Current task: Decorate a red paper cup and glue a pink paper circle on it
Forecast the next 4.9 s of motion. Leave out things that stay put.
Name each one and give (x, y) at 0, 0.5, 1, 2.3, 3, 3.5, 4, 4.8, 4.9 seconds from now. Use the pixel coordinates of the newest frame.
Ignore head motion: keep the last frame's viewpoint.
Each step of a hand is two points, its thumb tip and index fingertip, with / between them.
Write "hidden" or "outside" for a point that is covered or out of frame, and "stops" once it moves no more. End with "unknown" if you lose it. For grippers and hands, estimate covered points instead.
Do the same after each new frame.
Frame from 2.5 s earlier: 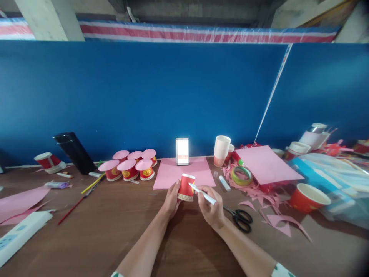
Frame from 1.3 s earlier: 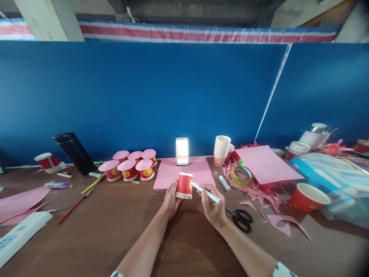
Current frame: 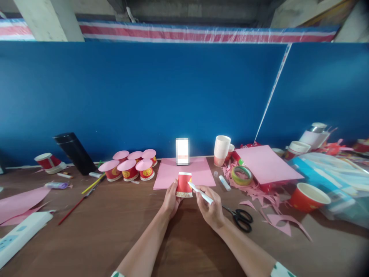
white marker pen: (201, 193) (200, 194) (200, 193) (199, 194) (197, 196) (200, 194) (203, 187) (205, 183) (205, 183)
left hand: (178, 180)/(182, 181) (178, 180)/(182, 181) (178, 180)/(182, 181) (179, 181)/(183, 182) (179, 181)/(183, 182) (178, 181)/(182, 182) (176, 180)/(182, 180) (182, 184)/(183, 178) (184, 185)/(184, 178)
right hand: (200, 194)/(195, 189) (199, 195)/(194, 190) (200, 194)/(195, 190) (199, 195)/(194, 191) (196, 197)/(191, 194) (199, 194)/(194, 191) (199, 189)/(196, 182) (200, 186)/(198, 179) (202, 186)/(199, 178)

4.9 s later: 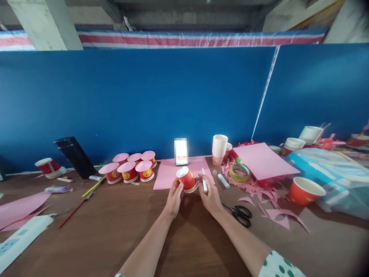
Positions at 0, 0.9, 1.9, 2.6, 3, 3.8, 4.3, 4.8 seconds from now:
red paper cup with gold emblem: (187, 179) (183, 182) (168, 181) (160, 178) (166, 179) (187, 190) stops
white marker pen: (204, 181) (201, 186) (194, 189) (205, 182) (211, 177) (212, 177) stops
left hand: (183, 184)/(183, 177) (189, 189)/(183, 180) (167, 179)/(170, 178) (159, 177)/(160, 176) (170, 179)/(165, 177) (190, 197)/(184, 183) stops
right hand: (201, 184)/(198, 176) (199, 189)/(194, 181) (187, 198)/(187, 189) (198, 189)/(199, 176) (212, 186)/(204, 177) (219, 186)/(213, 171) (222, 185)/(218, 175) (222, 184)/(217, 177)

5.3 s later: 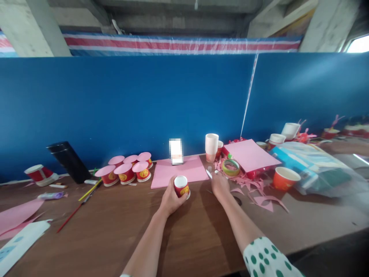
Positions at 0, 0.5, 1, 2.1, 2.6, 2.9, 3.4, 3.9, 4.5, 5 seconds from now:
red paper cup with gold emblem: (182, 187) (181, 187) (181, 187) (178, 186) (169, 188) stops
pink paper circle: hidden hidden hidden hidden hidden hidden (190, 180) (189, 188) (194, 206) (191, 208)
left hand: (186, 193)/(178, 176) (187, 193)/(172, 173) (187, 193)/(174, 174) (183, 191)/(171, 172) (170, 190)/(156, 174) (172, 193)/(158, 175) (168, 189)/(153, 174) (162, 185)/(152, 175) (157, 183)/(150, 174) (157, 183)/(151, 174)
right hand: (217, 177)/(212, 176) (209, 177)/(208, 171) (202, 181)/(200, 177) (198, 183)/(196, 181) (195, 181)/(194, 173) (192, 179)/(189, 174) (192, 184)/(194, 173) (190, 196)/(192, 188) (199, 219)/(194, 214) (204, 220)/(193, 216)

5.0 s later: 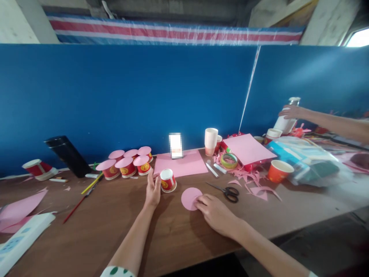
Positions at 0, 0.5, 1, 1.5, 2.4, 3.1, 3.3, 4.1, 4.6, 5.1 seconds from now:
pink paper circle: (192, 199) (197, 199) (188, 192) (186, 194) (189, 197) stops
black-handled scissors: (227, 192) (227, 192) (227, 192) (227, 192) (227, 192) (234, 187) (239, 184) (234, 182) (237, 183) (240, 185)
left hand: (158, 176)/(152, 168) (161, 177)/(154, 169) (170, 183)/(156, 168) (171, 184)/(156, 168) (169, 182)/(155, 168) (192, 203)/(196, 202) (194, 203)/(196, 202) (204, 205)/(207, 204) (202, 204)/(205, 203) (199, 199)/(202, 197)
right hand: (204, 209)/(194, 206) (206, 209)/(195, 205) (188, 204)/(185, 198) (193, 199)/(186, 189) (205, 198)/(198, 194) (236, 191)/(230, 188) (240, 186)/(237, 184) (234, 182)/(233, 182) (219, 174)/(219, 173) (211, 171)/(209, 167)

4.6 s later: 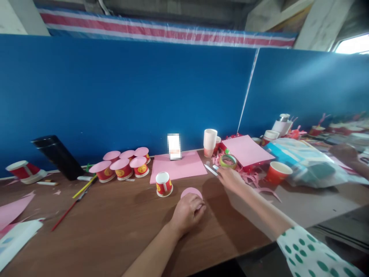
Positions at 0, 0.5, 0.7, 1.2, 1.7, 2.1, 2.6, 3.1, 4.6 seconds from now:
white marker pen: (211, 170) (206, 167) (198, 168) (194, 175) (201, 167) (204, 176) (220, 170) (210, 167) (211, 171)
left hand: (203, 207)/(206, 206) (199, 202)/(203, 200) (198, 200)/(200, 196) (193, 197)/(196, 187) (184, 195)/(191, 189) (184, 195)/(189, 195) (186, 193)/(189, 192) stops
right hand: (219, 175)/(219, 175) (211, 173)/(209, 169) (200, 175)/(198, 174) (195, 184)/(194, 182) (202, 174)/(199, 167) (200, 179)/(200, 173) (219, 171)/(219, 166) (214, 174)/(209, 172) (225, 172)/(223, 166)

